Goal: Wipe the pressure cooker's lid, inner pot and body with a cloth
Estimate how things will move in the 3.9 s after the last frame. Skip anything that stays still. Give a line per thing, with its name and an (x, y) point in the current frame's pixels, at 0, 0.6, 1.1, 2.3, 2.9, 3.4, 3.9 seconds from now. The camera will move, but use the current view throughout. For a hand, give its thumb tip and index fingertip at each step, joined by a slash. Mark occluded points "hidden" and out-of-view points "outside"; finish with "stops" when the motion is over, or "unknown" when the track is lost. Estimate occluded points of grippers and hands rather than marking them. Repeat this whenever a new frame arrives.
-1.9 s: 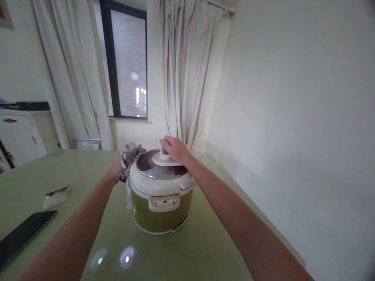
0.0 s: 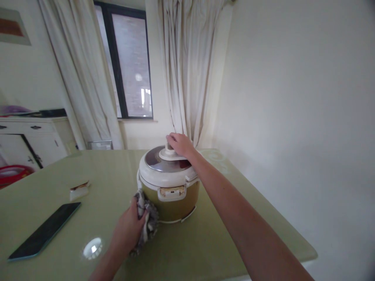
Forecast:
grey patterned cloth: (146, 219) (180, 211) (201, 204) (147, 235) (151, 164) (176, 163) (180, 153)
white and steel pressure cooker lid: (168, 163) (168, 163) (168, 163) (168, 163) (168, 163) (162, 164) (159, 163)
green pressure cooker body: (170, 198) (170, 198) (170, 198) (170, 198) (170, 196) (168, 197) (161, 198)
left hand: (145, 206)/(141, 199) (193, 218)/(197, 213) (214, 214)/(217, 213) (127, 230)/(162, 209) (139, 180)/(149, 179) (136, 181)/(146, 182) (127, 199)/(132, 203)
right hand: (166, 136)/(169, 144) (167, 137)/(169, 145) (167, 137)/(170, 145) (139, 265)/(138, 224) (138, 161)/(143, 152) (175, 162)/(174, 153) (175, 142)/(180, 143)

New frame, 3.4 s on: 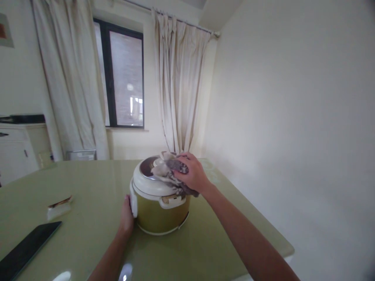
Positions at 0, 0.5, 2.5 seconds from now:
grey patterned cloth: (173, 173) (175, 163) (185, 171)
white and steel pressure cooker lid: (161, 173) (155, 173) (152, 176)
green pressure cooker body: (161, 208) (154, 211) (153, 213)
left hand: (129, 193)/(138, 194) (119, 213)/(124, 217) (115, 213)/(120, 203)
right hand: (172, 172)/(171, 163) (172, 153)/(175, 153) (186, 160)/(185, 158)

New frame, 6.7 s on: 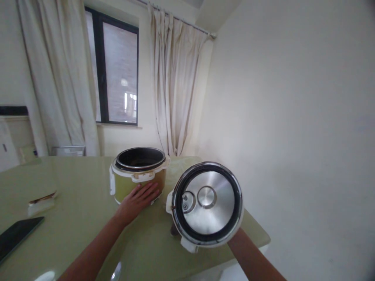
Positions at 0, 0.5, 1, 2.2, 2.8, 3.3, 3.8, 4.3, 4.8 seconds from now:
grey patterned cloth: (175, 230) (193, 209) (206, 193) (174, 192) (170, 192) (165, 218) (169, 199) (170, 234) (179, 200)
white and steel pressure cooker lid: hidden (177, 216) (173, 232) (177, 205) (177, 206) (174, 208) (176, 210) (177, 209) (178, 212)
left hand: (147, 200)/(159, 193) (145, 205)/(153, 203) (147, 211)/(146, 207) (155, 202)/(152, 201) (155, 206)/(153, 195) (149, 207)/(149, 195) (152, 208)/(152, 196) (153, 210)/(153, 199) (153, 210)/(154, 199)

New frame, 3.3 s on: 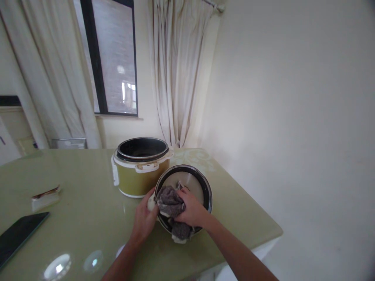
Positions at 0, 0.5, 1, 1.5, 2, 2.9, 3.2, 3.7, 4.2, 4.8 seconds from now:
grey patterned cloth: (174, 211) (177, 191) (180, 226) (187, 193) (175, 202) (188, 213) (187, 188) (178, 205) (173, 209) (182, 214)
white and steel pressure cooker lid: (183, 201) (186, 203) (186, 202) (188, 205) (187, 203) (189, 206) (188, 206) (188, 204) (188, 207) (187, 210)
left hand: (158, 200)/(157, 188) (161, 202)/(159, 189) (162, 204)/(161, 192) (162, 204)/(162, 191) (161, 203)/(159, 191) (163, 203)/(162, 192) stops
right hand: (173, 218)/(172, 199) (184, 189)/(183, 178) (179, 233)/(178, 216) (191, 189)/(188, 182) (166, 209)/(170, 185) (191, 216)/(187, 203) (188, 189)/(184, 180) (169, 215)/(170, 194) (170, 224)/(168, 207) (179, 223)/(180, 207)

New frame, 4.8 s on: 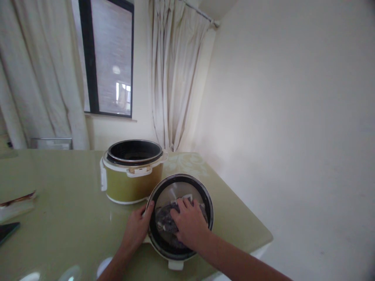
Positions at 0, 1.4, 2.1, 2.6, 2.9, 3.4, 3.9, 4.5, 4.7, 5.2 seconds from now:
grey patterned cloth: (174, 221) (187, 197) (186, 202) (171, 244) (162, 209) (196, 228) (159, 234) (179, 201) (190, 222) (159, 225)
left hand: (155, 201)/(156, 214) (154, 202)/(155, 219) (151, 203)/(154, 220) (147, 202)/(154, 220) (145, 202)/(157, 212) (148, 203)/(153, 224) (140, 203)/(156, 211) (146, 203)/(156, 218) (147, 203)/(152, 224) (146, 202)/(155, 219)
right hand: (171, 231)/(172, 214) (176, 190)/(175, 188) (180, 197)/(180, 190) (164, 256)/(163, 233) (155, 202)/(157, 193) (187, 225)/(187, 210) (147, 237)/(150, 215) (173, 194)/(176, 183) (183, 216)/(185, 203) (148, 216)/(155, 201)

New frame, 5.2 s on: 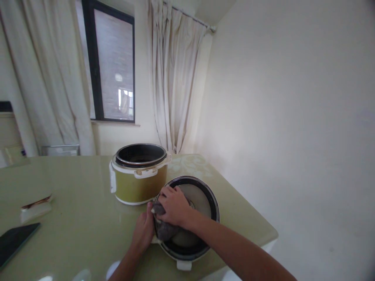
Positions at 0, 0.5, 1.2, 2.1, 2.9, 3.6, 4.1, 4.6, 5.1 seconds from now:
grey patterned cloth: (166, 223) (198, 230) (184, 199) (187, 204) (194, 193) (195, 211) (175, 231) (184, 196) (193, 214)
left hand: (153, 201)/(162, 218) (154, 201)/(159, 223) (155, 202)/(161, 222) (156, 203)/(158, 225) (157, 203)/(159, 224) (156, 203)/(158, 224) (154, 202)/(156, 223) (154, 202)/(158, 223) (154, 203)/(160, 217)
right hand: (156, 215)/(161, 201) (189, 225)/(189, 209) (175, 193)/(179, 184) (180, 199)/(182, 187) (180, 188)/(182, 187) (189, 207)/(189, 194) (164, 242)/(164, 231) (174, 191)/(176, 182) (188, 218)/(190, 187)

